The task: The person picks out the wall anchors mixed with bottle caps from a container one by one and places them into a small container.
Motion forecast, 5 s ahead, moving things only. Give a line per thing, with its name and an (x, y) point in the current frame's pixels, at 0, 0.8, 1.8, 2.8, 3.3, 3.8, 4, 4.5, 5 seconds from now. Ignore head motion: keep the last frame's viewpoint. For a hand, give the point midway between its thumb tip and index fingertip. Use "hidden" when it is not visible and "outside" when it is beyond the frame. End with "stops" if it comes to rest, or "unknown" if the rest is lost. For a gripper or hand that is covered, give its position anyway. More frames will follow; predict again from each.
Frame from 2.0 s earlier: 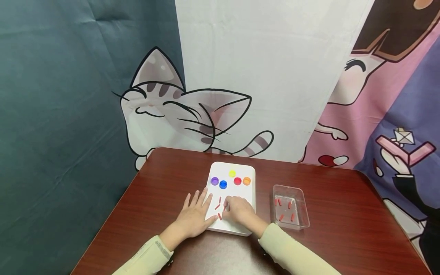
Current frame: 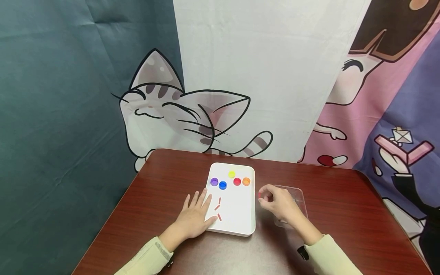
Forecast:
red wall anchor: (260, 196) (276, 197) (290, 200) (281, 207) stops
right hand: (260, 199) (277, 199) (292, 202) (296, 201) (286, 199) (273, 197) (267, 196) (256, 198) (245, 201)

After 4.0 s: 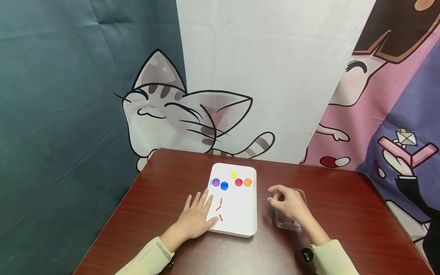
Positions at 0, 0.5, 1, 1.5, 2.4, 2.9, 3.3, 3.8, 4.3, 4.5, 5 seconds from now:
red wall anchor: (221, 218) (221, 218) (221, 218) (221, 218) (221, 218) (221, 218) (221, 218) (221, 218) (220, 217) (223, 217) (230, 214)
right hand: (269, 197) (258, 198) (246, 202) (237, 204) (225, 214) (222, 218) (221, 220) (220, 220) (221, 220) (223, 220) (230, 217)

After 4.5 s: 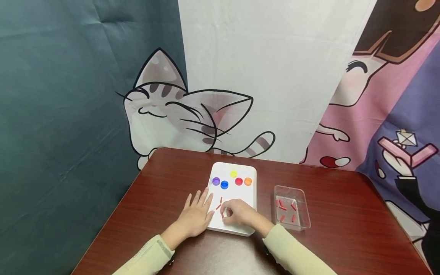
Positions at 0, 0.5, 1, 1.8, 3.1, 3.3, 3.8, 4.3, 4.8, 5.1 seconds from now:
red wall anchor: (223, 215) (230, 212) (243, 206) (258, 202) (282, 201) (286, 201) (293, 202) (295, 202) (291, 216) (291, 216)
right hand: (223, 218) (230, 216) (242, 210) (258, 206) (284, 204) (288, 205) (294, 206) stops

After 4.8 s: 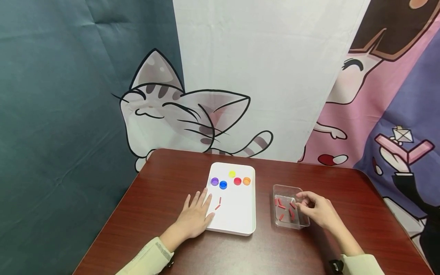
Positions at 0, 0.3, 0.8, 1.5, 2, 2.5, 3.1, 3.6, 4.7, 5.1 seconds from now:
right hand: (298, 203) (296, 203) (287, 200) (276, 197) (270, 196) (265, 196) (258, 196) (252, 197) (237, 200) (232, 201)

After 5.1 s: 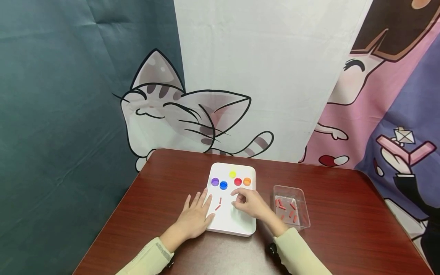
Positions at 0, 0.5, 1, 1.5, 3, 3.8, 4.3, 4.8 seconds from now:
red wall anchor: (220, 201) (220, 201) (220, 201) (220, 201) (220, 200) (222, 201) (229, 199) (237, 196)
right hand: (232, 201) (226, 201) (223, 202) (221, 203) (219, 203) (222, 206) (229, 201) (237, 199)

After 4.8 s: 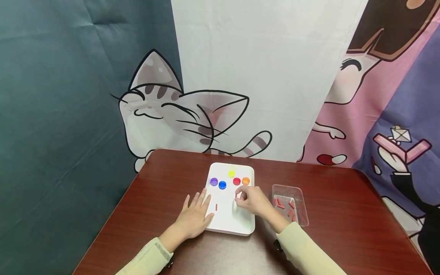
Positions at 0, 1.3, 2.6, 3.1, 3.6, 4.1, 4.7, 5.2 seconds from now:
red wall anchor: (236, 196) (260, 197) (285, 195) (289, 195) (290, 193) (281, 203) hidden hidden
right hand: (236, 199) (260, 201) (286, 200) (291, 199) (290, 196) (290, 195) (274, 194) (258, 196)

